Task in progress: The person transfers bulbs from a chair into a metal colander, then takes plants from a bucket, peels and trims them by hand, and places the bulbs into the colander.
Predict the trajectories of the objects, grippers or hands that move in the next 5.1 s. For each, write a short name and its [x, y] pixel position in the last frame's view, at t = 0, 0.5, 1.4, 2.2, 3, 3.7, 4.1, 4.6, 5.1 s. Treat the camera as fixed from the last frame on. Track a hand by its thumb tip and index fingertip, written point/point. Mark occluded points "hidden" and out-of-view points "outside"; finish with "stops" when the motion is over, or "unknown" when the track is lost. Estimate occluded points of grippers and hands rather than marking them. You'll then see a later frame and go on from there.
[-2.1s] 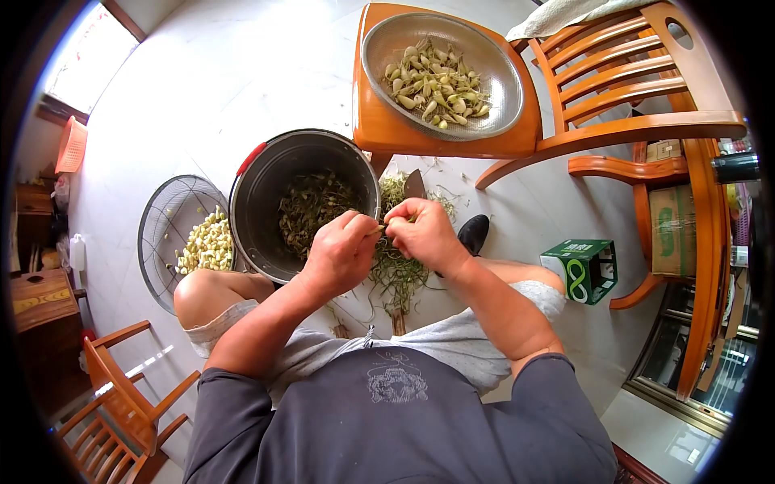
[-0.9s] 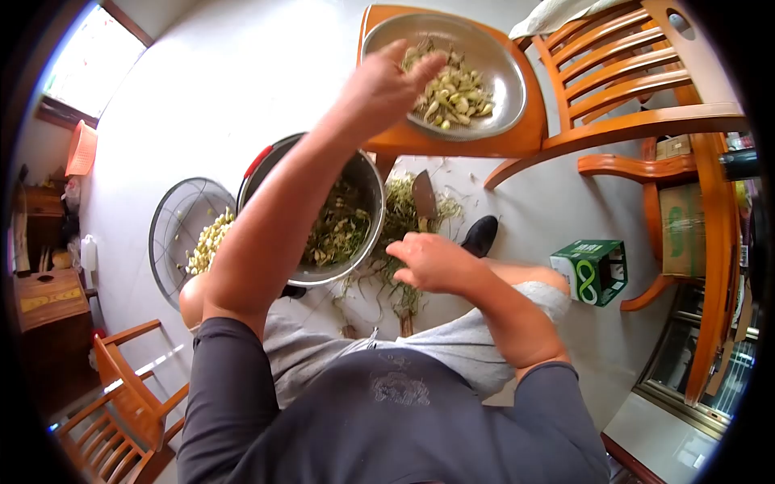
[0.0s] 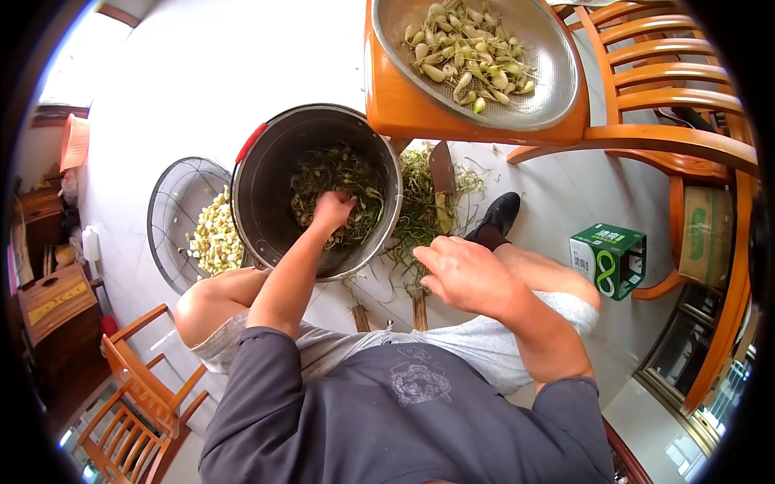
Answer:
small pale bulb with stem: hidden [364, 244] [495, 65] hidden hidden hidden hidden hidden hidden
pale bulb with long green stalk: hidden hidden hidden hidden [359, 225] [362, 240] [368, 240] [369, 245] [400, 255]
left hand: [351, 202]/[348, 200] [362, 251]/[358, 254] [480, 65]/[487, 86] [365, 198]/[369, 185] [365, 237]/[355, 227] [372, 252]/[370, 243] [378, 244]/[375, 245] [380, 257]/[387, 243] [407, 262]/[408, 261]
right hand: [430, 281]/[423, 258] [389, 256]/[374, 227] [442, 268]/[441, 242] [440, 266]/[437, 239] [379, 234]/[384, 201] [383, 247]/[383, 243] [384, 245]/[394, 244] [441, 243]/[430, 227] [422, 258]/[408, 248]

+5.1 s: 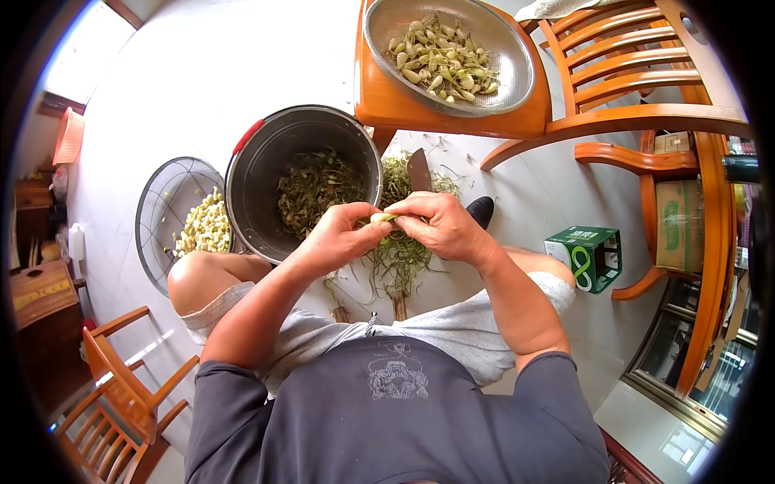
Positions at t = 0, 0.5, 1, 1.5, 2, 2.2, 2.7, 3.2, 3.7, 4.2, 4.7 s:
pale bulb with long green stalk: [381, 218] [389, 210] [379, 212] [385, 218] [388, 212] [388, 211] [411, 200] [485, 87] hidden hidden hidden
thin bulb shoot: hidden hidden hidden hidden hidden hidden [376, 206] [378, 208] [367, 215] [410, 219] [521, 33]
left hand: [387, 223]/[388, 226] [383, 208]/[390, 219] [382, 217]/[385, 224] [387, 232]/[387, 221] [382, 225]/[379, 217] [382, 224]/[380, 222] [377, 220]/[376, 222] [378, 223]/[376, 225] [361, 234]/[365, 233] [387, 247]/[386, 248] [371, 226]/[373, 230]
right hand: [401, 220]/[388, 212] [401, 208]/[402, 207] [430, 215]/[439, 217] [396, 236]/[382, 204] [394, 216]/[385, 209] [397, 214]/[390, 215] [421, 184]/[414, 196] [499, 89]/[488, 87] [437, 154]/[424, 156] [411, 190]/[404, 191] [512, 47]/[509, 42]

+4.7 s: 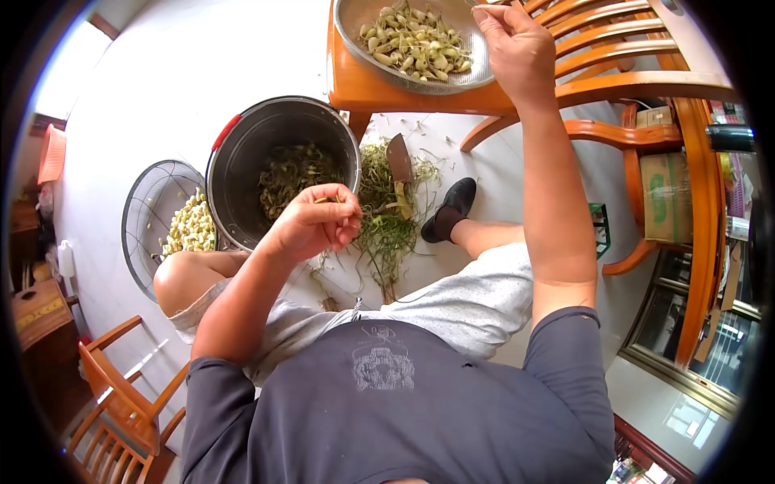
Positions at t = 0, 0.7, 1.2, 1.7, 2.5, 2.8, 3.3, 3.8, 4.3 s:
small pale bulb with stem: hidden hidden hidden hidden [307, 203] [311, 196] [326, 174] [381, 118] hidden
left hand: [349, 205]/[351, 210] [380, 241]/[377, 226] [293, 194]/[291, 195] [314, 204]/[310, 194] [305, 214]/[310, 203] [294, 205]/[308, 198] [315, 188]/[318, 200] [326, 184]/[326, 197] [314, 170]/[320, 183]
right hand: [479, 21]/[475, 17] [440, 171]/[437, 168] [425, 201]/[415, 182] [407, 207]/[399, 187] [313, 210]/[302, 189] [320, 187]/[314, 184] [342, 165]/[340, 163] [399, 114]/[397, 114] [448, 56]/[448, 45]

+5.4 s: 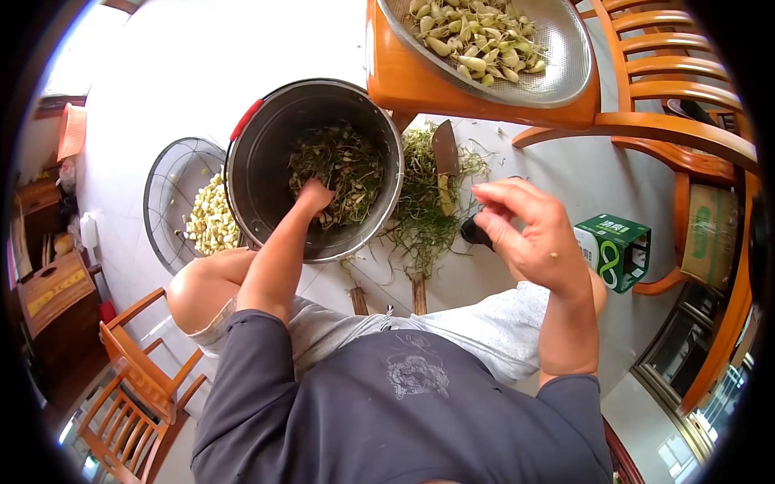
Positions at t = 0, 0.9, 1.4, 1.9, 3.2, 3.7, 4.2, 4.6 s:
small pale bulb with stem: hidden [367, 244] [382, 259] [403, 268] [498, 83] hidden hidden hidden
left hand: [332, 192]/[322, 199] [366, 253]/[364, 249] [381, 255]/[379, 259] [388, 284]/[388, 276] [327, 181]/[334, 186] [325, 209]/[319, 215] [320, 210]/[319, 210] [322, 202]/[332, 190]
right hand: [484, 219]/[481, 194] [389, 250]/[376, 234] [397, 262]/[400, 258] [420, 258]/[427, 255] [517, 110]/[507, 89] [443, 200]/[442, 178] [445, 207]/[443, 186] [402, 228]/[391, 193]

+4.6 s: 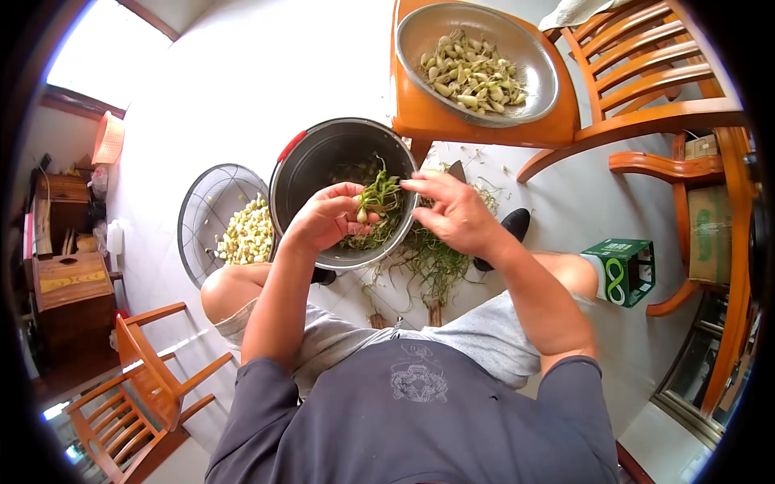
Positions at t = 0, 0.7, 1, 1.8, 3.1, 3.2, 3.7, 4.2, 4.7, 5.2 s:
pale bulb with green leaves: [367, 211] [410, 234] [422, 234] [412, 230] [409, 221] [412, 223] [432, 165] hidden hidden hidden
left hand: [357, 200]/[364, 192] [412, 242]/[417, 227] [427, 242]/[426, 234] [420, 238]/[425, 226] [424, 227]/[416, 219] [427, 231]/[418, 223] [432, 160]/[431, 160] [481, 51]/[480, 54] [370, 201]/[366, 208] [372, 238]/[362, 218]
right hand: [417, 213]/[409, 188] [432, 240]/[424, 234] [442, 243]/[442, 242] [436, 239]/[426, 238] [444, 234]/[437, 228] [445, 232]/[440, 228] [466, 249]/[464, 245] [459, 258]/[459, 251] [452, 270]/[452, 260] [438, 262]/[440, 252]

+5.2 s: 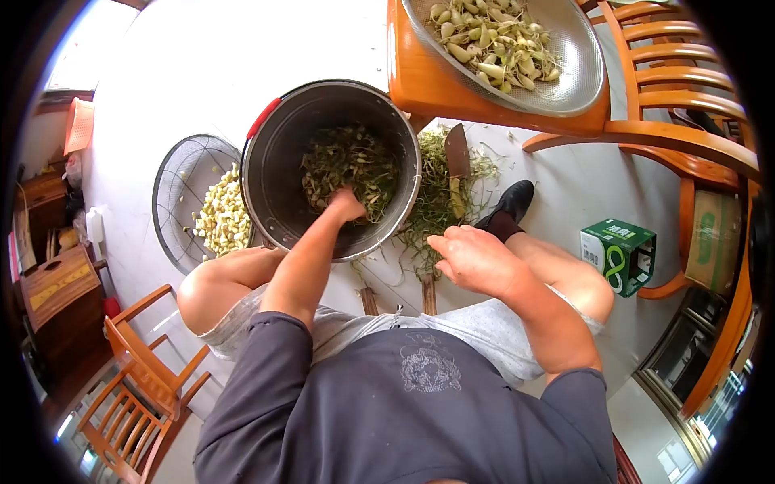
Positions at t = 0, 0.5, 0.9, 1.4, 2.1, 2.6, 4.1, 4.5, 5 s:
white bulb with green leaves: hidden [347, 189] [346, 198] [343, 222] [336, 226] [366, 225] [434, 189] hidden hidden
left hand: [362, 213]/[350, 188] [344, 190]/[347, 184] [337, 196]/[343, 178] [326, 198]/[325, 167] [337, 236]/[339, 218] [358, 235]/[348, 233] [377, 239]/[380, 236] [318, 205]/[318, 201] [359, 208]/[369, 200]
right hand: [442, 265]/[444, 251] [438, 268]/[439, 253] [395, 229]/[380, 206] [361, 217]/[354, 209] [357, 227]/[352, 223] [377, 224]/[373, 221] [456, 182]/[445, 171] [550, 94]/[566, 67] [467, 201]/[464, 175]

